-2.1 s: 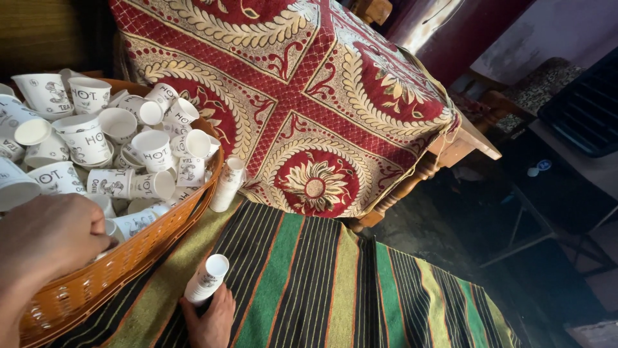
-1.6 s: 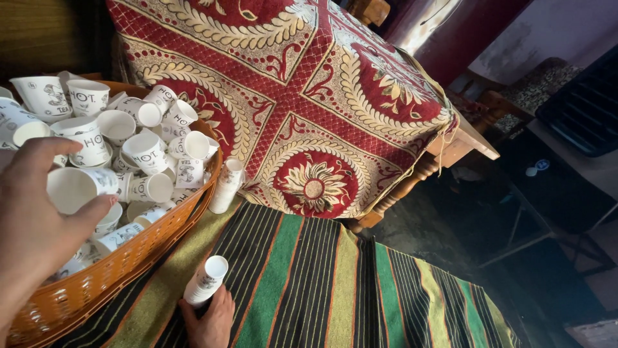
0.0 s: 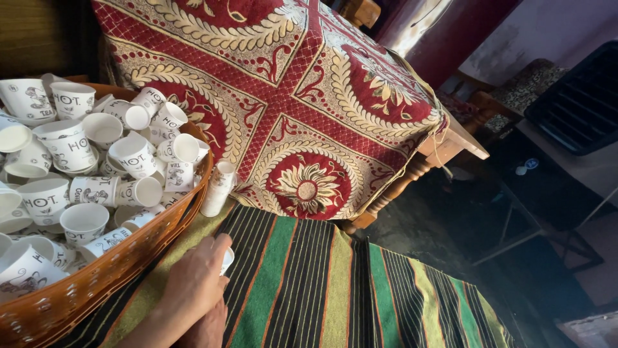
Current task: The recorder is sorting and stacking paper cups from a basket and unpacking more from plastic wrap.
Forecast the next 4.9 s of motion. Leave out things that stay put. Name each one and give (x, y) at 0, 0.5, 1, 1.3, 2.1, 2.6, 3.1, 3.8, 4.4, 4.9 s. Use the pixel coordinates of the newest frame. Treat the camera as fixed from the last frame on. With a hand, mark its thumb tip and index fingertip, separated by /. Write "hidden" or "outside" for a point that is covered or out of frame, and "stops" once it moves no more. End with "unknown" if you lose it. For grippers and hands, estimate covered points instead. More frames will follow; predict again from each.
white printed paper cup: (223, 260) (218, 267) (215, 269) (206, 273) (206, 273) (206, 273) (206, 273) (206, 273) (206, 273) hidden
white printed paper cup: hidden hidden hidden hidden (11, 197) (26, 201) (25, 196) (99, 164) (201, 211) (234, 267)
left hand: (228, 279)/(227, 244) (219, 283)/(215, 254) (228, 283)/(220, 240) (133, 193)/(105, 154) (170, 303)/(215, 283) (136, 300)/(136, 277) (52, 212)/(42, 197) (115, 193)/(95, 139) (210, 230)/(194, 193) (232, 280)/(229, 251)

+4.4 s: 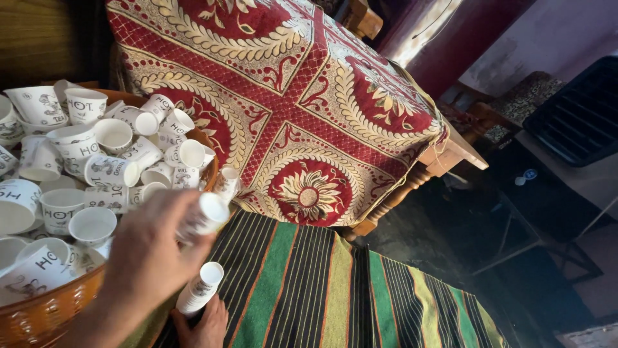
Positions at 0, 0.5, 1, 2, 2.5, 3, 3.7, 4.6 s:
white printed paper cup: (203, 217) (234, 272) (230, 266) (214, 271) stops
white printed paper cup: (93, 227) (93, 227) (93, 227) (93, 227) (93, 227) (93, 227) (93, 227) (111, 224)
left hand: (211, 235)/(196, 199) (232, 285)/(229, 257) (231, 278)/(226, 251) (215, 287)/(208, 256) (233, 268)/(212, 232) (125, 237)/(92, 190) (74, 240)/(78, 213) (106, 249)/(100, 231)

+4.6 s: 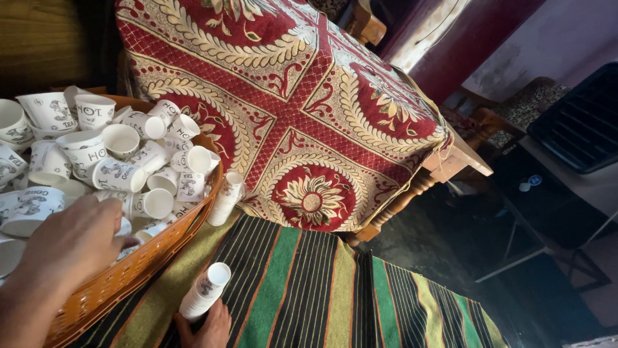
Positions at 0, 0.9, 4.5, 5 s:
white printed paper cup: (118, 228) (193, 208) (206, 267) (206, 267)
left hand: (111, 252)/(105, 233) (203, 224)/(196, 185) (160, 307)/(210, 284) (159, 306)/(208, 286)

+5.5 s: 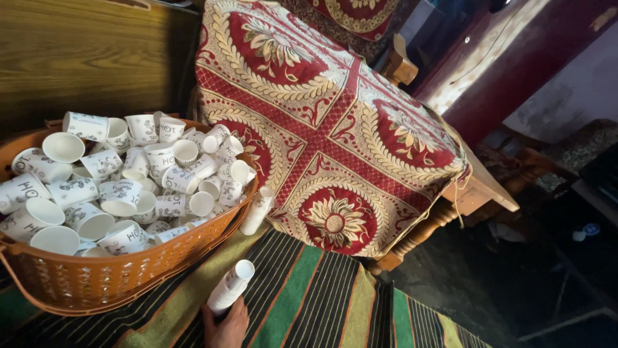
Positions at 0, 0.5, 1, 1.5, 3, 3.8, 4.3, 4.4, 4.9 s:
stack of white paper cups: (230, 288) (214, 292) stops
clear plastic sleeve: hidden (144, 242) (202, 218) (222, 272) (217, 279) (255, 265) (276, 269) (276, 276) (259, 298)
left hand: (197, 307)/(233, 289) (184, 279)/(190, 253) (187, 259)/(181, 253) (184, 278)/(189, 273) (173, 280)/(174, 258) (200, 269)/(206, 248) (191, 263)/(196, 253) (186, 261)/(191, 250) (219, 285)/(219, 270)
right hand: (206, 309)/(238, 290) (230, 299)/(255, 281) (284, 257)/(272, 241) (290, 263)/(275, 252) (307, 265)/(310, 260) (266, 270)/(259, 270) (279, 271)/(282, 263) (282, 270)/(285, 262) (273, 273)/(268, 266)

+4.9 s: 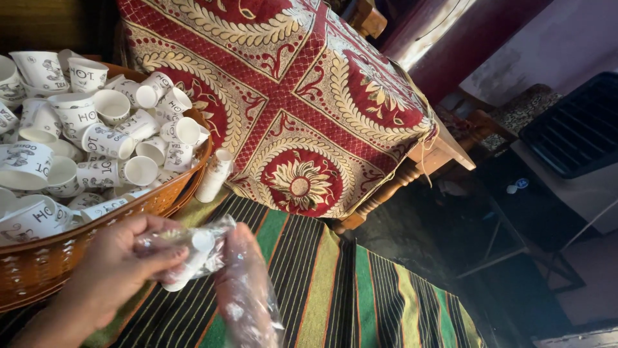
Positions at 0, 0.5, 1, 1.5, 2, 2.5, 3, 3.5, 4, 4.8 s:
clear plastic sleeve: (227, 261) (179, 238) (131, 274) (180, 291) (181, 291) (191, 299) (201, 295) (164, 279) (167, 275) (228, 252)
left hand: (180, 251)/(177, 234) (99, 235)/(105, 221) (183, 246)/(191, 232) (191, 253)/(201, 245) (160, 235)/(179, 232) (202, 273)/(201, 261) (194, 254)/(200, 259) (167, 224)/(183, 234) (170, 224)/(182, 227) (187, 241)/(189, 248)
right hand: (241, 235)/(234, 227) (288, 227)/(286, 220) (227, 240)/(222, 237) (206, 247)/(202, 253) (207, 247)/(201, 254) (226, 244)/(230, 256) (233, 235)/(227, 250) (219, 243)/(219, 237) (204, 257)/(220, 230) (210, 241)/(222, 217)

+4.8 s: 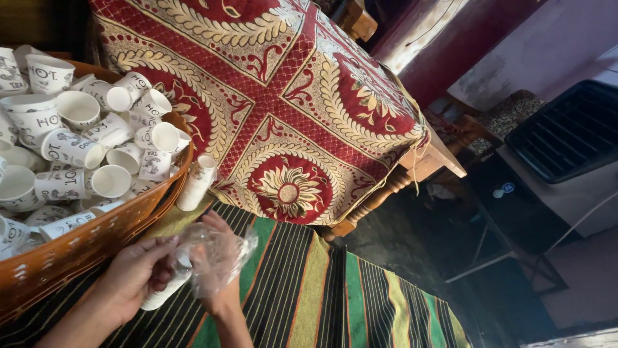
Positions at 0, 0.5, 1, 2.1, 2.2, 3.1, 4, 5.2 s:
clear plastic sleeve: (214, 256) (235, 269) (232, 289) (191, 292) (185, 293) (139, 298) (186, 264) (175, 273)
left hand: (172, 245)/(174, 252) (167, 247)/(165, 255) (163, 250)/(166, 253) (151, 266)/(154, 266) (151, 265)/(154, 264) (181, 301)/(181, 235) (174, 309)/(177, 261) (189, 310)/(188, 245)
right hand: (195, 245)/(208, 220) (183, 255)/(195, 237) (188, 267)/(193, 251) (181, 280)/(189, 262) (189, 271)/(185, 259) (170, 293)/(184, 267) (152, 314)/(180, 254) (150, 285)/(159, 264)

